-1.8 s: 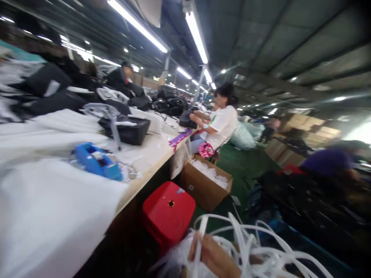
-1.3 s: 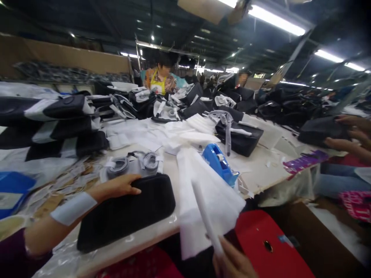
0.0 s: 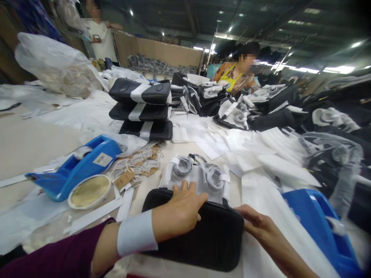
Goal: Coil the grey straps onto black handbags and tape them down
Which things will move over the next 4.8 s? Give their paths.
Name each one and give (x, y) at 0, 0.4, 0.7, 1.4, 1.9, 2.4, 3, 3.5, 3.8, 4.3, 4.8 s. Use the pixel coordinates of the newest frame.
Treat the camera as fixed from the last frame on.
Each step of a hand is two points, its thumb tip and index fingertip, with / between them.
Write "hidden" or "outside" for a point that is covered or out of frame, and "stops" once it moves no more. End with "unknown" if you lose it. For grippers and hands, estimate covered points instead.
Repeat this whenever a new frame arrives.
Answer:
black handbag with coiled grey straps: (194, 224) (194, 224) (190, 219) (189, 215) (192, 224) (192, 218) (191, 212) (192, 214) (193, 216) (192, 222) (187, 217)
left hand: (195, 216)/(203, 208) (197, 216)/(203, 207) (197, 214)/(202, 203) (191, 207)/(197, 195) (176, 187)/(182, 180) (179, 158)/(176, 160) (184, 162)/(178, 161) (182, 162)/(177, 163) (180, 161)/(177, 162) (193, 159)/(197, 154) (217, 188)/(216, 186)
right hand: (240, 221)/(233, 219) (231, 215)/(229, 204) (230, 219)/(230, 201) (199, 210)/(188, 200) (184, 171)/(177, 166) (174, 173)/(176, 165) (182, 174)/(176, 170) (176, 182)/(169, 174) (175, 183)/(170, 171) (199, 200)/(194, 201) (225, 181)/(236, 166)

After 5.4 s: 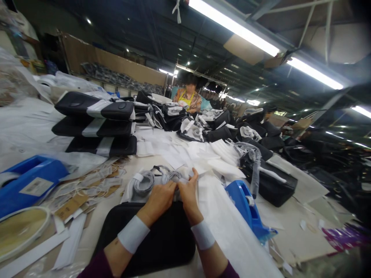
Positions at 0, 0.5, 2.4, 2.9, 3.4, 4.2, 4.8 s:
left hand: (170, 192)/(175, 191) (171, 193)/(175, 191) (160, 179)/(168, 174) (165, 175)/(165, 177) stops
right hand: (180, 183)/(193, 169) (180, 182)/(194, 166) (163, 192)/(159, 182) (157, 233)/(156, 212) (214, 219)/(213, 224) (202, 216)/(202, 211) (204, 225)/(198, 217)

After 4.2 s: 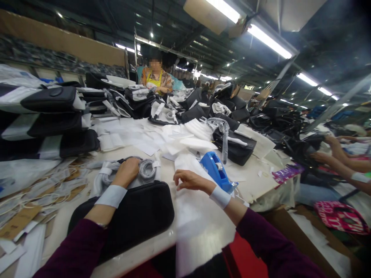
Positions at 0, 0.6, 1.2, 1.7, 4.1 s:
translucent white paper strip: hidden (176, 211) (178, 215) (171, 225) (180, 206)
right hand: (178, 190)/(177, 186) (180, 197)/(174, 193) (179, 194)/(179, 197) (181, 195)/(183, 192) (184, 183)/(183, 180)

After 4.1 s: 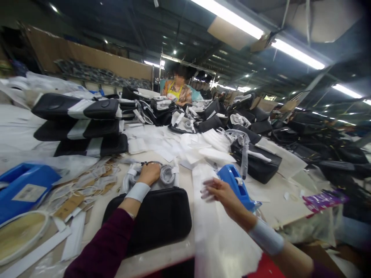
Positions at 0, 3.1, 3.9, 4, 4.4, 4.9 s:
translucent white paper strip: (199, 216) (143, 277) (161, 261) stops
right hand: (206, 193)/(204, 190) (141, 268)/outside (157, 166)/(154, 165) (153, 166)/(152, 162) (149, 153)/(149, 153) (156, 161)/(150, 157)

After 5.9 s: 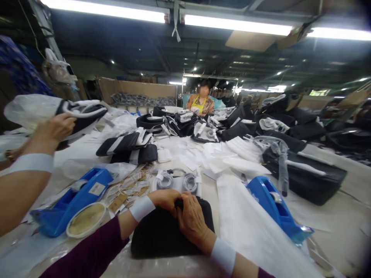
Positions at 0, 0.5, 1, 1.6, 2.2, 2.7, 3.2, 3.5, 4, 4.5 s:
translucent white paper strip: (188, 265) (190, 265) (192, 265) (186, 273) (175, 199) (173, 212) (173, 217) stops
left hand: (175, 217)/(184, 208) (177, 216)/(180, 210) (177, 217)/(181, 204) (178, 215)/(183, 195) (175, 210)/(178, 198) (170, 210)/(178, 195) (166, 207)/(174, 210) (166, 208)/(172, 211) (172, 215)/(177, 207) (173, 228)/(182, 215)
right hand: (182, 209)/(179, 200) (181, 208)/(177, 201) (176, 162)/(177, 161) (176, 172)/(176, 174) (179, 206)/(176, 213) (175, 217)/(174, 223) (177, 230)/(173, 234) (177, 231)/(173, 234) (178, 234)/(176, 241) (186, 263)/(174, 248)

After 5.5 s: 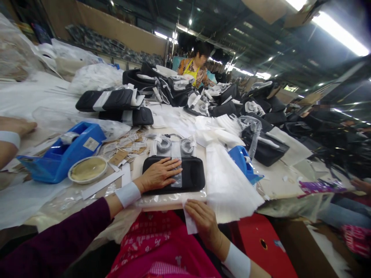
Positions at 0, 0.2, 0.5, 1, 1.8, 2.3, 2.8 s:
translucent white paper strip: (177, 171) (176, 196) (174, 195) (175, 173) (175, 169) stops
left hand: (176, 181)/(184, 171) (175, 181)/(183, 171) (175, 182)/(183, 170) (175, 182)/(182, 169) (169, 172)/(175, 169) (167, 172)/(174, 171) (170, 174)/(178, 169)
right hand: (192, 212)/(183, 207) (177, 221)/(169, 215) (178, 221)/(167, 214) (179, 186)/(171, 190) (176, 156)/(176, 159) stops

